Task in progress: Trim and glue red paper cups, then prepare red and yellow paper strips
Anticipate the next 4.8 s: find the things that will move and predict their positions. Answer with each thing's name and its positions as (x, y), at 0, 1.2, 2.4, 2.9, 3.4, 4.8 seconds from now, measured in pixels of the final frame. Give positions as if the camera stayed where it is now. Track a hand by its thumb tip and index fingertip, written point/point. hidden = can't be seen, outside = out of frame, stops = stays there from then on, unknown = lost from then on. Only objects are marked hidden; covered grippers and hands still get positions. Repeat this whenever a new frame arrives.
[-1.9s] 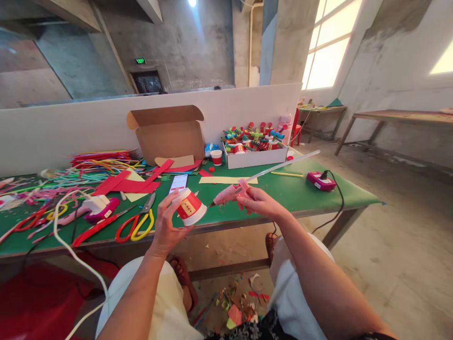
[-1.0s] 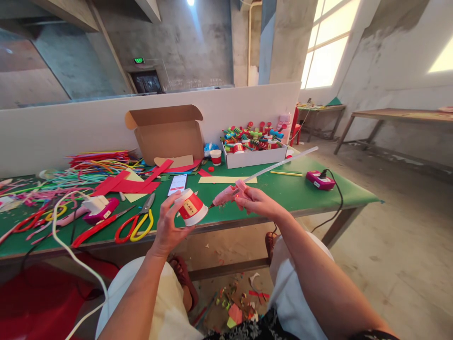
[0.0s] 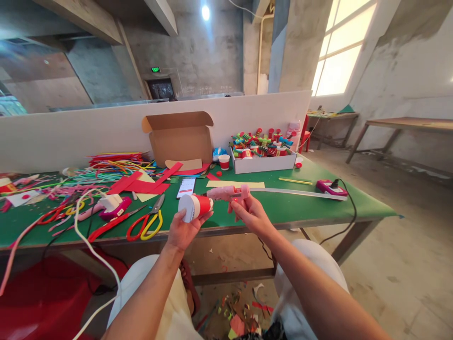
red and white paper cup: (196, 207) (197, 209) (191, 204) (186, 199) (194, 196) (225, 213)
pink hot glue gun: (230, 193) (232, 196) (242, 187) (272, 187) (292, 186) (293, 194)
left hand: (186, 206)/(195, 196) (192, 209)/(196, 198) (186, 204)/(190, 195) (180, 199)/(185, 192) (190, 197)/(191, 189) (217, 220)/(229, 212)
right hand: (229, 201)/(230, 203) (233, 202)/(237, 213) (242, 192)/(244, 196) unknown

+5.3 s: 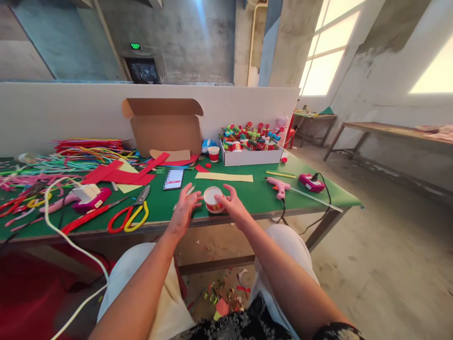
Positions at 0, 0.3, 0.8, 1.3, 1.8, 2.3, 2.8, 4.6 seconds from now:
red and white paper cup: (214, 199) (208, 202) (205, 204) (204, 202) (211, 198) (226, 183) (220, 158) (218, 162)
left hand: (197, 194)/(193, 183) (201, 196)/(196, 186) (202, 198)/(196, 185) (199, 196)/(195, 186) (206, 187)/(202, 184) (202, 185)/(200, 181) (216, 210)/(219, 209) unknown
right hand: (213, 194)/(222, 185) (204, 202)/(217, 185) (200, 204)/(214, 187) (199, 217)/(207, 185) (208, 207)/(213, 189) (224, 183)/(230, 175) (216, 160)/(221, 152) (223, 172)/(227, 183)

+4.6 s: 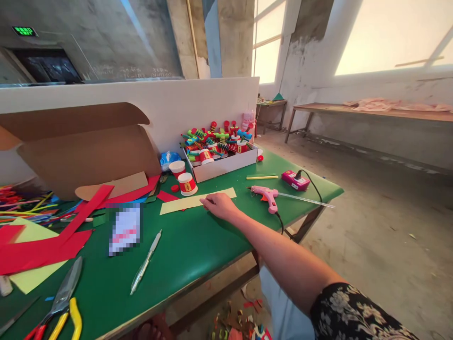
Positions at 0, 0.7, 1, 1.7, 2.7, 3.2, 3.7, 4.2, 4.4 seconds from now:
yellow paper strip: (198, 200) (201, 201) (197, 201) (197, 200) (184, 237) stops
long red paper strip: (80, 216) (80, 216) (80, 216) (80, 216) (80, 216) (103, 212) (124, 208) (149, 204) (189, 211)
right hand: (197, 199)/(206, 211) (199, 204)/(208, 213) (203, 205)/(210, 214) (210, 197)/(213, 206) (196, 234)/(197, 241) (193, 241)/(194, 240) (193, 247)/(194, 243) stops

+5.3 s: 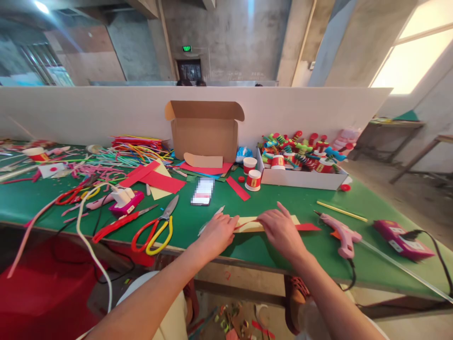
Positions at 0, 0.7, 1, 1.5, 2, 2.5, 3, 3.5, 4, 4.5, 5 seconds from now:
yellow paper strip: (256, 224) (256, 224) (267, 225) (256, 209) (251, 208) stops
long red paper strip: (273, 225) (282, 213) (281, 215) (259, 240) (255, 240) (252, 239) (254, 238) (254, 241) (252, 248) stops
white pen: (215, 215) (193, 213) (184, 222) stops
left hand: (233, 234)/(241, 220) (187, 218)/(190, 217) (229, 229)/(232, 232) (232, 217)/(233, 220) (230, 242)/(232, 249) (227, 231)/(224, 240) (226, 230)/(220, 236) (223, 233)/(217, 239) (220, 240)/(209, 248) (217, 239)/(208, 248) (216, 240)/(208, 250)
right hand: (263, 219)/(257, 223) (279, 209)/(273, 212) (276, 209)/(270, 212) (241, 243)/(242, 246) (248, 244)/(246, 246) (280, 241)/(278, 246) (286, 240)/(287, 246) (286, 244)/(288, 249) (292, 254)/(293, 260) (294, 250)/(300, 260) (293, 250)/(300, 259)

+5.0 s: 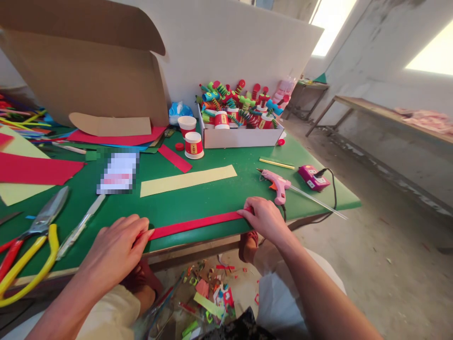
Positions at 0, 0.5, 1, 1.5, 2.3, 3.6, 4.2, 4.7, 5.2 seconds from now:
left hand: (149, 229)/(141, 244) (140, 237)/(189, 225) (153, 236)/(183, 231) (143, 237)/(189, 227) (196, 254)/(180, 225) (154, 230)/(152, 221) (170, 247)/(179, 230) (166, 231)/(177, 233) (174, 230)/(180, 232)
right hand: (241, 210)/(247, 217) (242, 210)/(247, 211) (167, 285)/(169, 236) (203, 258)/(205, 220) (214, 241)/(206, 219) (210, 216)/(204, 201) (191, 244)/(186, 230) (193, 228)/(191, 223) (198, 225)/(197, 226)

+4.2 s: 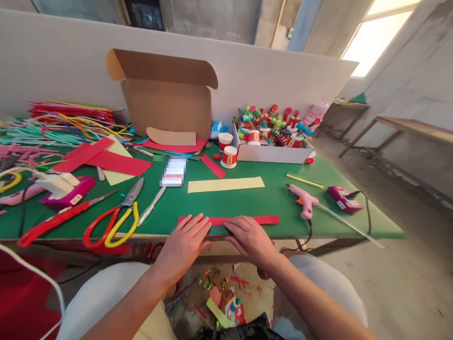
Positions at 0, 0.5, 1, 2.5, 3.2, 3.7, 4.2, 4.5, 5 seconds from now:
long red paper strip: (226, 221) (225, 221) (226, 221) (223, 223) (221, 223) (223, 224) (227, 223) (220, 227) (221, 224)
left hand: (207, 236)/(214, 225) (205, 223)/(212, 227) (213, 223)/(215, 226) (210, 227)/(216, 224) (208, 247)/(202, 215) (207, 250)/(207, 223) (216, 237)/(223, 222) (209, 235)/(220, 229) (218, 227)/(218, 232)
right hand: (225, 237)/(221, 226) (226, 225)/(224, 221) (230, 223)/(228, 225) (234, 228)/(230, 223) (246, 247)/(241, 222) (252, 240)/(241, 222) (239, 237)/(238, 219) (222, 234)/(217, 223) (223, 226)/(223, 227)

